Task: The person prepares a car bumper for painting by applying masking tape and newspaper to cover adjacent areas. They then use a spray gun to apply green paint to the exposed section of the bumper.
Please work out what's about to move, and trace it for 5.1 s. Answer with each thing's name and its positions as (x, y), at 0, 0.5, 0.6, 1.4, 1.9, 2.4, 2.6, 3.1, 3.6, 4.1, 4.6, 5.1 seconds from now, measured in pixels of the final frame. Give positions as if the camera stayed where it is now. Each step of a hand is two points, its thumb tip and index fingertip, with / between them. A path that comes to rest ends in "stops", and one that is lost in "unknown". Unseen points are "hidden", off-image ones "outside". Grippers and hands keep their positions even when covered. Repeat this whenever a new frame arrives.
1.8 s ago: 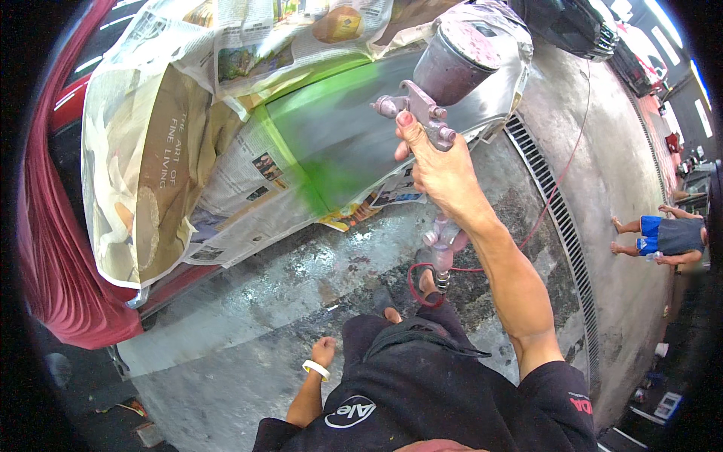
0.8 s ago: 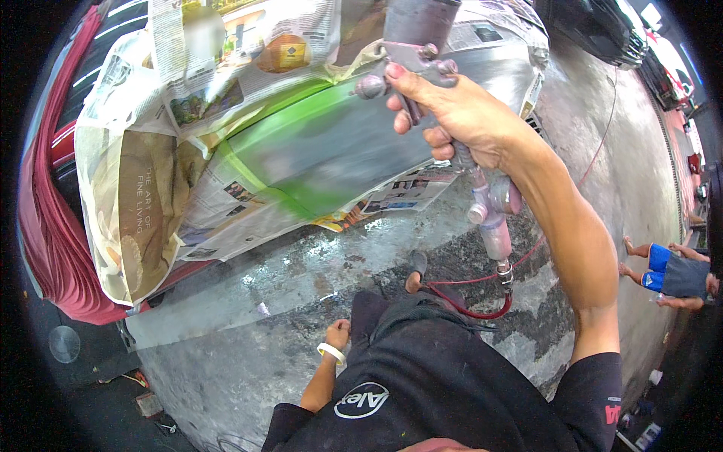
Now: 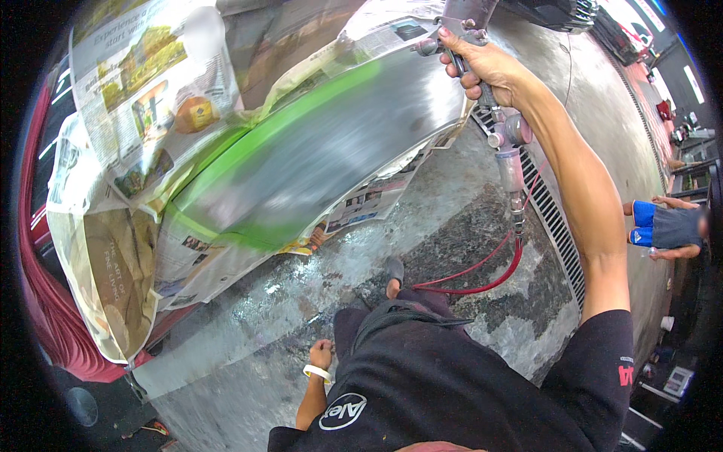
paint spray gun with cup and red hose: (465, 36) (503, 14) (505, 11) (483, 5) (425, 11) (327, 57) (300, 92) (464, 88) (510, 72) (509, 77) (453, 125) (342, 198)
left hand: (328, 340)/(330, 341) (331, 338)/(333, 340) (332, 339)/(334, 341) (335, 347)/(337, 349) (330, 352)/(331, 353) (325, 362)/(329, 364) (325, 363)/(327, 363) (317, 357)/(320, 359) (328, 347)/(329, 349) (334, 344)/(335, 346) (335, 350)/(337, 352) (331, 373)/(333, 373)
right hand: (439, 33)/(446, 63) (483, 12)/(488, 33) (484, 8)/(485, 25) (460, 7)/(477, 28) (403, 24)/(438, 46) (288, 68)/(339, 90) (272, 117)/(322, 126) (441, 96)/(449, 116) (496, 71)/(494, 89) (492, 75)/(492, 97) (430, 132)/(431, 147) (315, 214)/(336, 228)

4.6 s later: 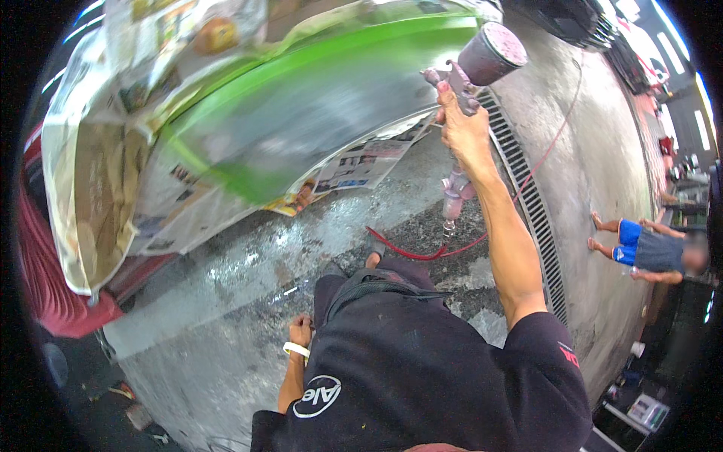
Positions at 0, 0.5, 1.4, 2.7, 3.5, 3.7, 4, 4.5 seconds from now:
paint spray gun with cup and red hose: (462, 86) (347, 127) (247, 123) (293, 179) (333, 176) (352, 177) (283, 201) (282, 217)
left hand: (307, 315)/(309, 318) (301, 341)/(303, 341) (298, 338)/(301, 340) (287, 340)/(291, 341) (301, 348)/(304, 348) (304, 352)/(308, 352) (323, 369)/(326, 369) (304, 369)/(313, 374)
right hand: (440, 87)/(438, 105) (318, 138)/(333, 163) (217, 143)/(247, 153) (271, 193)/(285, 209) (309, 190)/(318, 194) (327, 190)/(335, 195) (267, 217)/(276, 217) (266, 230)/(277, 229)

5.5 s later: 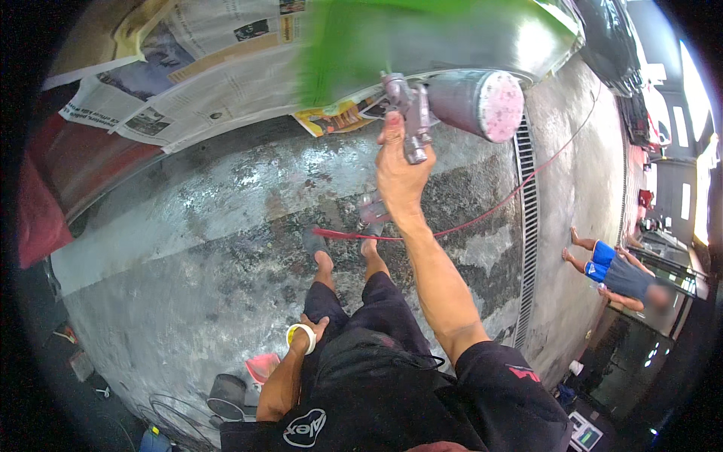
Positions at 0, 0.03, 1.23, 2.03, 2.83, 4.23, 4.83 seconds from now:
paint spray gun with cup and red hose: (417, 113) (429, 115) (464, 128) (398, 143) (446, 148) (394, 157) (357, 158)
left hand: (327, 320)/(300, 315) (327, 320)/(300, 314) (332, 318)/(307, 316) (326, 318)/(301, 315) (322, 322)/(297, 317) (358, 327)/(330, 329) (354, 331)/(328, 333)
right hand: (387, 119)/(383, 125) (401, 117)/(394, 130) (431, 143)/(441, 126) (376, 155)/(375, 153) (428, 148)/(425, 150) (381, 170)/(377, 161) (354, 178)/(361, 160)

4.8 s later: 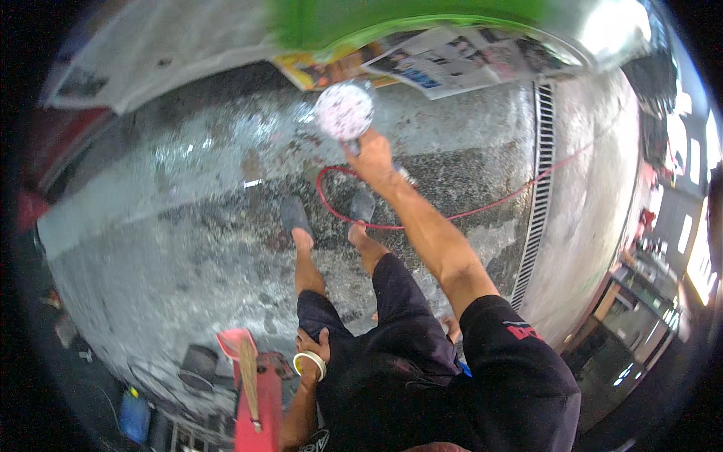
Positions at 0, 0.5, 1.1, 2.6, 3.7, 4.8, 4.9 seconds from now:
paint spray gun with cup and red hose: (348, 122) (381, 176) (453, 185) (442, 141) (342, 127) (447, 142) (415, 124)
left hand: (325, 332)/(297, 329) (304, 315)/(278, 308) (299, 309)/(275, 299) (303, 319)/(284, 309) (294, 325)/(277, 314) (290, 310)/(277, 300) (289, 310)/(276, 300)
right hand: (341, 147)/(353, 125) (364, 191)/(375, 169) (428, 182)/(440, 165) (406, 144)/(416, 140) (320, 139)/(336, 129) (407, 144)/(413, 138) (377, 133)/(386, 132)

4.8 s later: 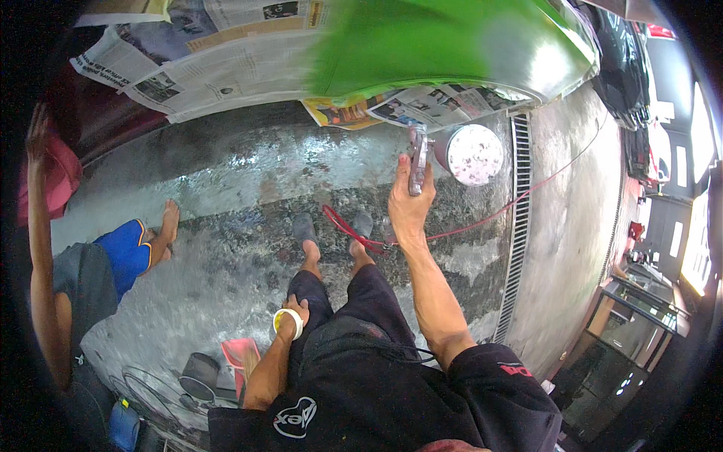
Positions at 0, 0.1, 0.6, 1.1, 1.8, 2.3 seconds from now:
paint spray gun with cup and red hose: (423, 158) (405, 149) (417, 146) (377, 141) (460, 162) (463, 160)
left hand: (305, 301)/(292, 295) (303, 301)/(291, 295) (300, 298)/(290, 294) (294, 296)/(285, 292) (287, 296)/(277, 289) (289, 292)/(281, 287)
right hand: (401, 159)/(404, 157) (385, 153)/(389, 154) (399, 148)/(401, 153) (362, 147)/(369, 144) (445, 161)/(445, 160) (448, 159)/(447, 158)

